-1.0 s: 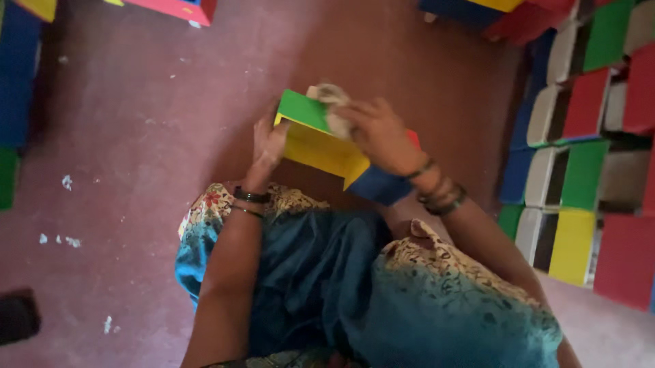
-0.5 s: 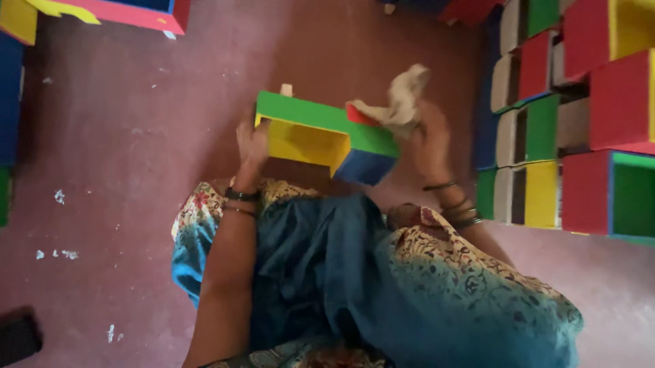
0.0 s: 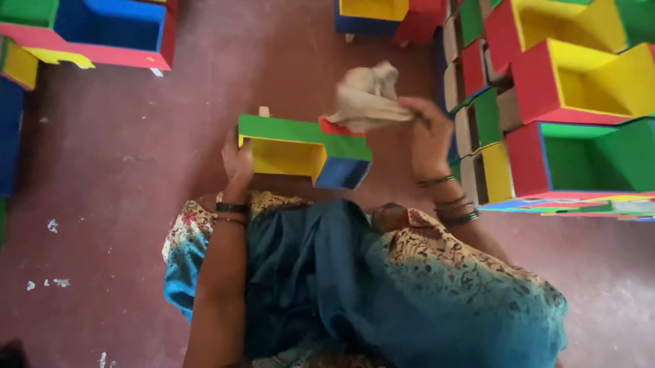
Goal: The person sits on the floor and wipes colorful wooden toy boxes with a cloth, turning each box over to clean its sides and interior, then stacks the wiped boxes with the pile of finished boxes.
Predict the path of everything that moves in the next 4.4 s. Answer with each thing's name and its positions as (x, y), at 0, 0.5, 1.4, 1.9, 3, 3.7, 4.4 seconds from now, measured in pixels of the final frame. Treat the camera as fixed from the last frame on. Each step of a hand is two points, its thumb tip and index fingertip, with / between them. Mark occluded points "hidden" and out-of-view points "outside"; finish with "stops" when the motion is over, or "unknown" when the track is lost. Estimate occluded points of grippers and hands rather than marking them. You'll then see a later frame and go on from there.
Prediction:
multicolored wooden toy truck box: (303, 151) (305, 144) (312, 137) (312, 140) (305, 154) (244, 100) (269, 100)
beige cleaning cloth: (366, 98) (325, 135) (325, 135) (325, 135) (362, 110) (365, 123) (308, 153)
left hand: (249, 129)/(240, 121) (253, 117)/(241, 119) (270, 115)/(247, 124) (261, 116)/(247, 121) (255, 148)/(251, 126) (200, 151)/(200, 127) (255, 150)/(263, 133)
right hand: (417, 123)/(406, 100) (485, 130)/(460, 129) (395, 301)/(380, 296) (424, 173)/(418, 157) (378, 98)/(384, 86) (371, 103)/(363, 87) (297, 189)/(286, 175)

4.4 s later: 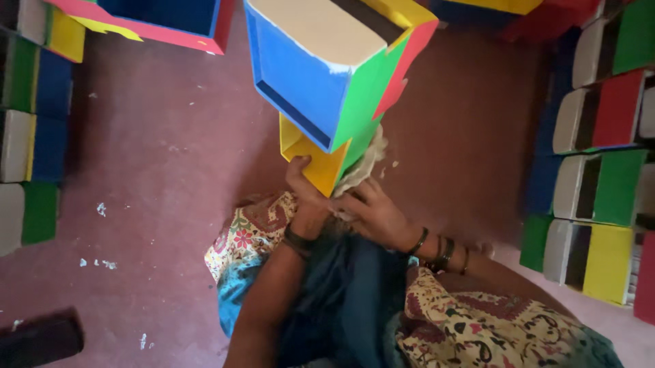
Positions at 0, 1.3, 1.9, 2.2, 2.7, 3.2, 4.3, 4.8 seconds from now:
multicolored wooden toy truck box: (330, 97) (383, 120) (375, 107) (384, 121) (385, 150) (371, 161) (365, 193) (353, 175)
beige cleaning cloth: (363, 166) (497, 125) (487, 110) (478, 47) (618, 56) (541, 85) (479, 145) (457, 91)
left hand: (305, 155)/(316, 133) (318, 156)/(319, 141) (310, 148)/(302, 127) (305, 151)/(310, 126) (306, 159)/(327, 115) (291, 156)/(314, 121) (297, 159)/(317, 134) (306, 162)/(329, 144)
right hand: (346, 213)/(337, 199) (474, 167)/(489, 155) (530, 129)/(523, 110) (531, 112)/(524, 57) (652, 72)/outside (572, 122)/(605, 57) (466, 159)/(433, 129) (499, 79)/(469, 64)

